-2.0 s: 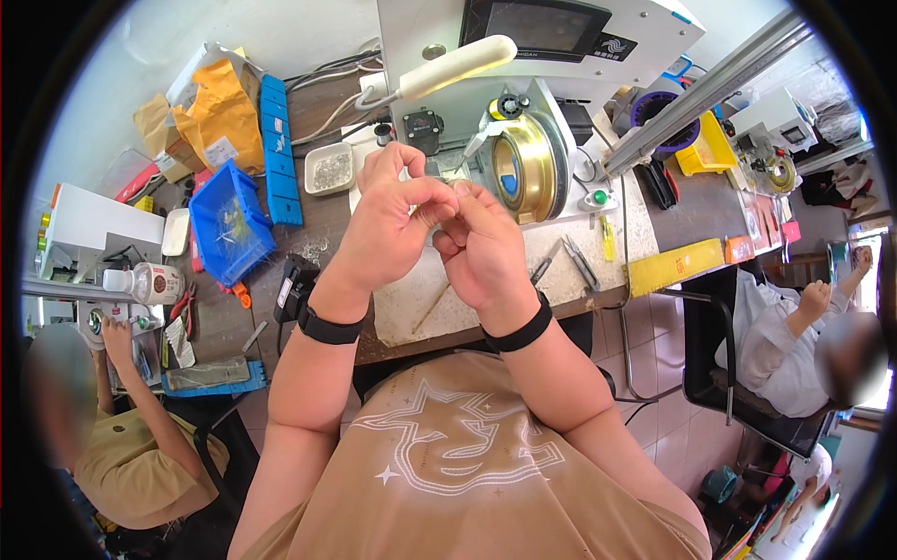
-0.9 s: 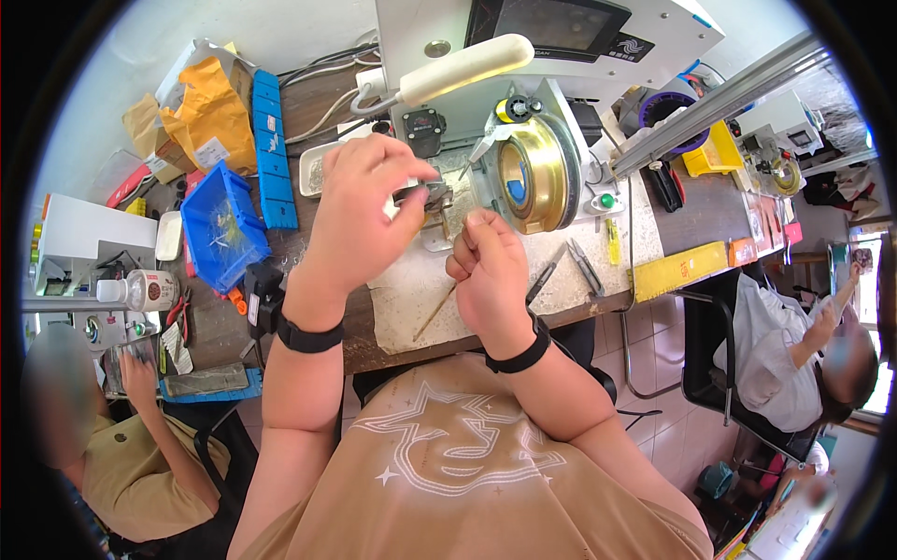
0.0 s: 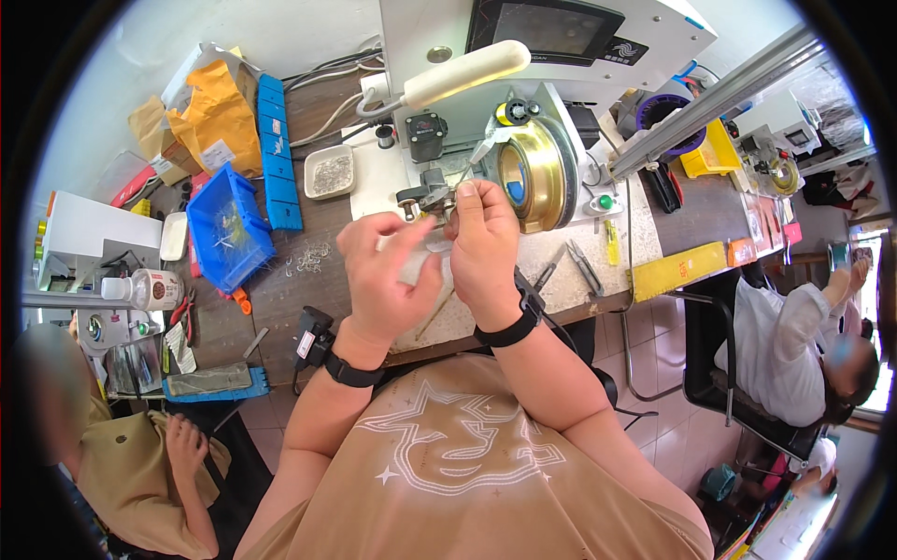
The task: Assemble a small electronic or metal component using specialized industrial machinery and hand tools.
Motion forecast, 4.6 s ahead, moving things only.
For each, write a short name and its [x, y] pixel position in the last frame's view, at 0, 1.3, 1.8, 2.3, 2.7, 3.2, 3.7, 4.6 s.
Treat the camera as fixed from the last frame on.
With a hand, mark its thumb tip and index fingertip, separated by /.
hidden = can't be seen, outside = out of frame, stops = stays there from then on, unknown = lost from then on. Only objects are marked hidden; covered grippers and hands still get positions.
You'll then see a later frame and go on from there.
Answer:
left hand: [428, 246]/[431, 223] [418, 246]/[414, 232] [459, 225]/[442, 212] [453, 252]/[446, 248] [404, 194]/[399, 201] [416, 170]/[412, 173] [417, 169]/[412, 172] [447, 180]/[452, 173]
right hand: [465, 182]/[456, 189] [485, 197]/[457, 198] [487, 213]/[469, 211] [473, 210]/[460, 206] [453, 212]/[456, 207] [455, 227]/[453, 223] [454, 214]/[455, 209] [467, 183]/[452, 181]

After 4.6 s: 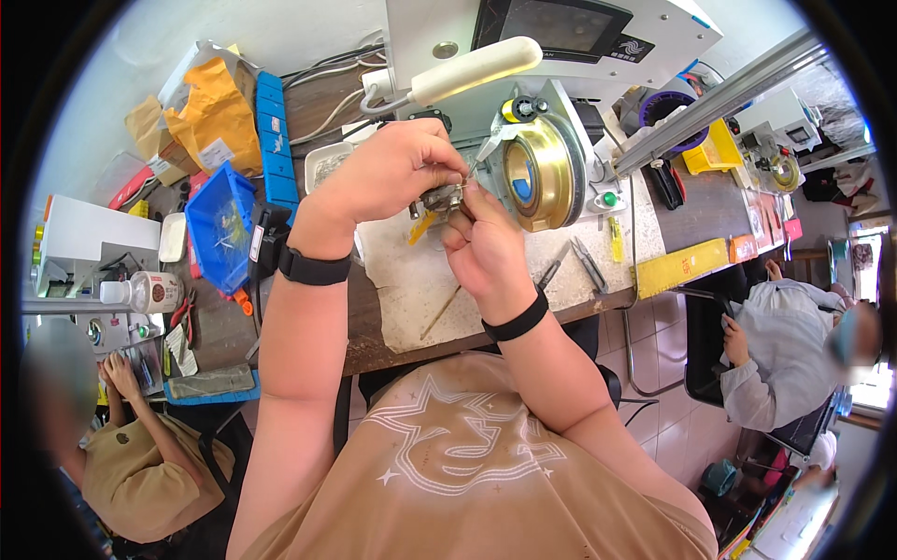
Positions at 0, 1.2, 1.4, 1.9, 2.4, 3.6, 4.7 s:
thin wooden-handled brush: [443, 309] [443, 309] [443, 309] [445, 304] [508, 284] [514, 265] [518, 263]
left hand: [452, 178]/[457, 171] [425, 222]/[437, 219] [435, 223]/[449, 222] stops
right hand: [472, 180]/[456, 179] [462, 238]/[453, 244] [520, 271]/[520, 268] [480, 297]/[471, 285] [505, 284]/[498, 275] [502, 256]/[502, 248] [505, 256]/[510, 234]

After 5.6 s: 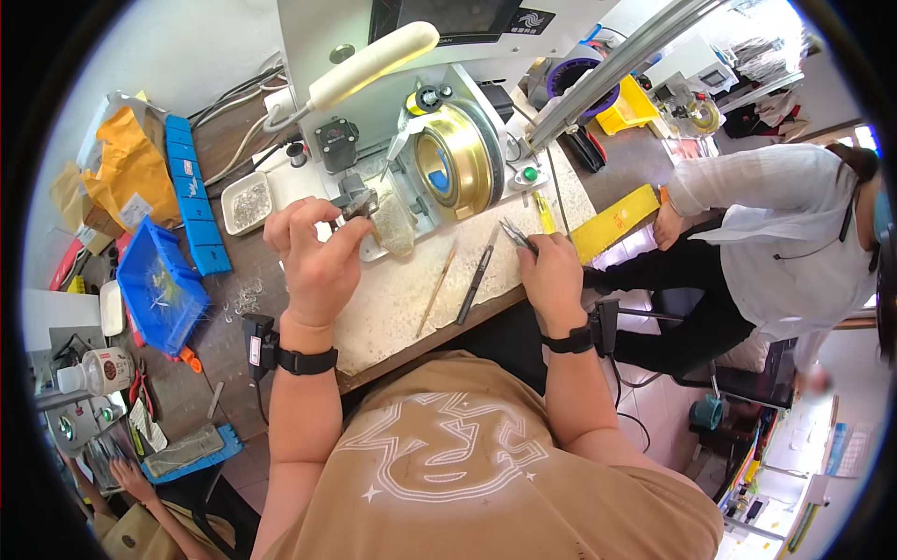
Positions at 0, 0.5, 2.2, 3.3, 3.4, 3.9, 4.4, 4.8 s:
metal thread snips: [521, 239] [544, 222] hidden [548, 222] [551, 224] [550, 220] [554, 223] [558, 227]
left hand: [353, 233]/[362, 227] [352, 238]/[367, 231] [316, 226]/[312, 227] [367, 199]/[359, 196] stops
right hand: [525, 251]/[532, 242] [540, 237]/[545, 238] unknown

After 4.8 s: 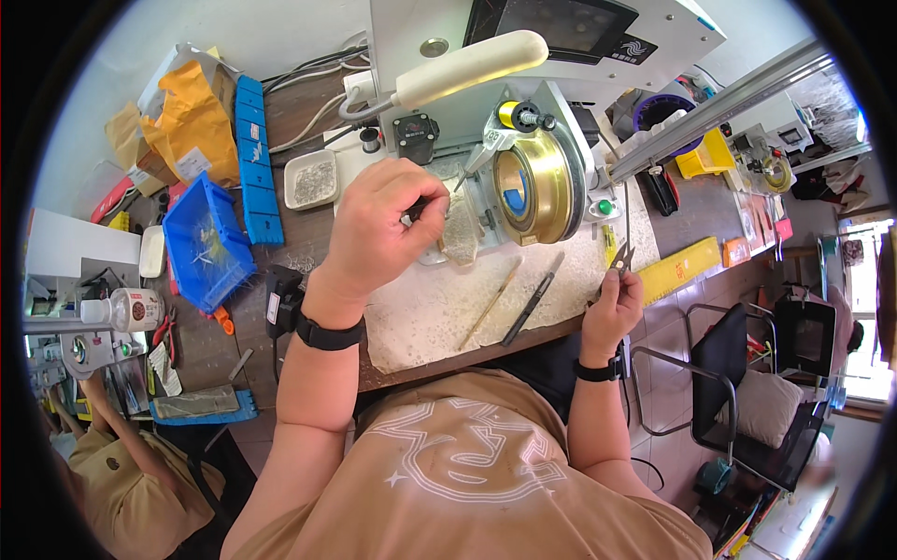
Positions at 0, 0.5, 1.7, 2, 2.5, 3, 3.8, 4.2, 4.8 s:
metal thread snips: [621, 265] [547, 348] [495, 344] [488, 340] [527, 338] [568, 298] [502, 299] [478, 241] [477, 225]
left hand: [442, 201]/[437, 197] [432, 207]/[432, 195] [434, 218]/[433, 206] [435, 218]/[434, 206] [421, 214]/[424, 198] [415, 212]/[418, 196] [419, 208]/[417, 197] [436, 194]/[432, 194] [438, 210]/[435, 211]
right hand: [613, 272]/[612, 279] [540, 345]/[549, 333] [486, 352]/[488, 329] [485, 346]/[487, 324] [519, 347]/[523, 332] [565, 313]/[569, 309] [503, 309]/[497, 295] [463, 252]/[468, 224] [459, 242]/[480, 210]

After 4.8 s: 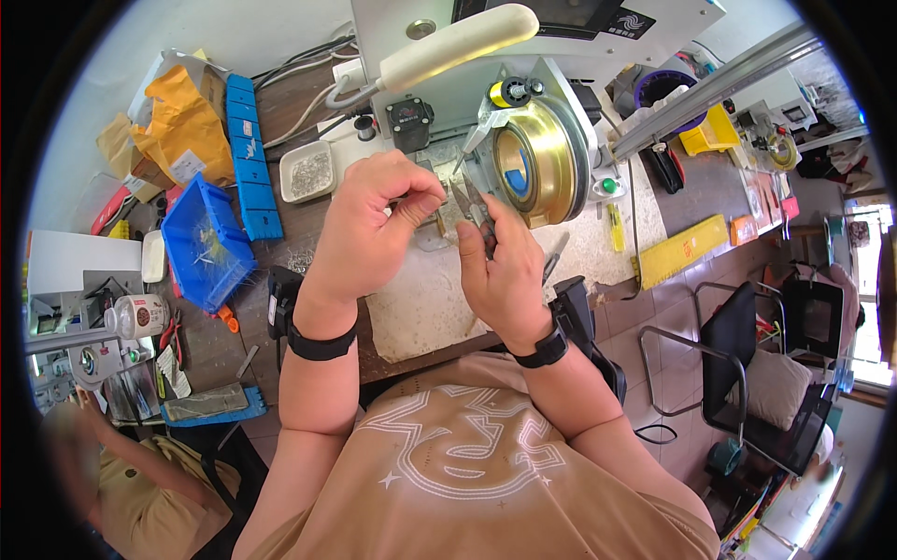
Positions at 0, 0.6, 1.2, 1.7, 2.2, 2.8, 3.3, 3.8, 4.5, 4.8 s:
metal thread snips: [476, 210] [470, 207] [465, 202] [461, 198] [472, 203] [470, 202] [468, 205] [519, 256] [597, 250] [595, 263]
left hand: [436, 196]/[432, 197] [439, 202]/[438, 202] [446, 206]/[439, 203] [424, 197]/[422, 197] [434, 199]/[432, 199] [434, 200]/[429, 199] [434, 201]/[430, 198] [310, 218]/[310, 217] [187, 233]/[170, 223] [238, 235]/[230, 219]
right hand: [459, 228]/[479, 195] [465, 225]/[476, 202] [476, 220]/[482, 204] [458, 216]/[469, 196] [465, 222]/[479, 199] [463, 221]/[477, 198] [464, 220]/[475, 202] [511, 264]/[520, 240] [602, 247]/[610, 237] [534, 261]/[536, 258]

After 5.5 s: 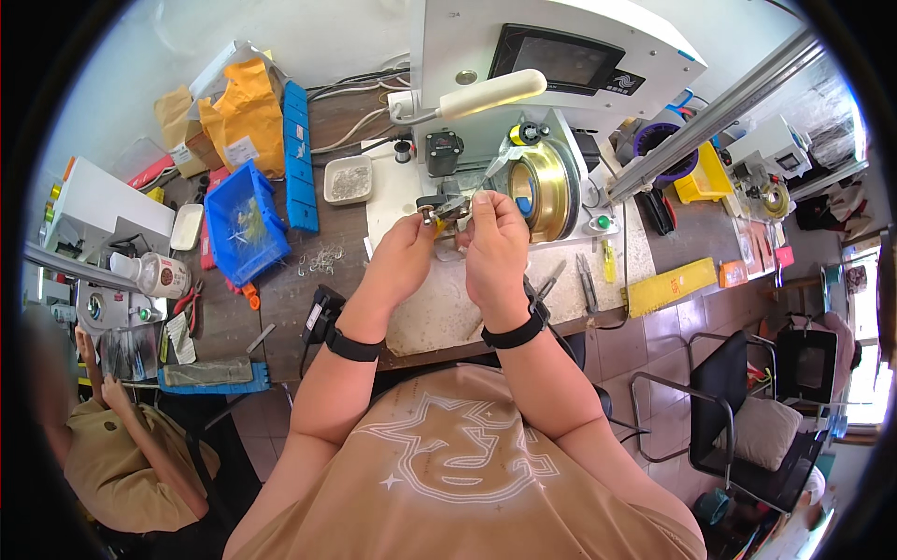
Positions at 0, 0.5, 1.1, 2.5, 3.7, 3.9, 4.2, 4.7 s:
small metal hook: [469, 204] [469, 198] [496, 250] [494, 237] [479, 246] stops
left hand: [431, 221]/[435, 228] [450, 198]/[443, 192] [486, 259]/[486, 247] [484, 244]/[486, 235] [470, 253]/[470, 250] stops
right hand: [479, 194]/[470, 201] [480, 189]/[468, 196] [504, 243]/[493, 252] [495, 264]/[497, 242] [613, 202]/[613, 187] [582, 155]/[584, 124] [567, 145]/[570, 116] [569, 141]/[572, 115]

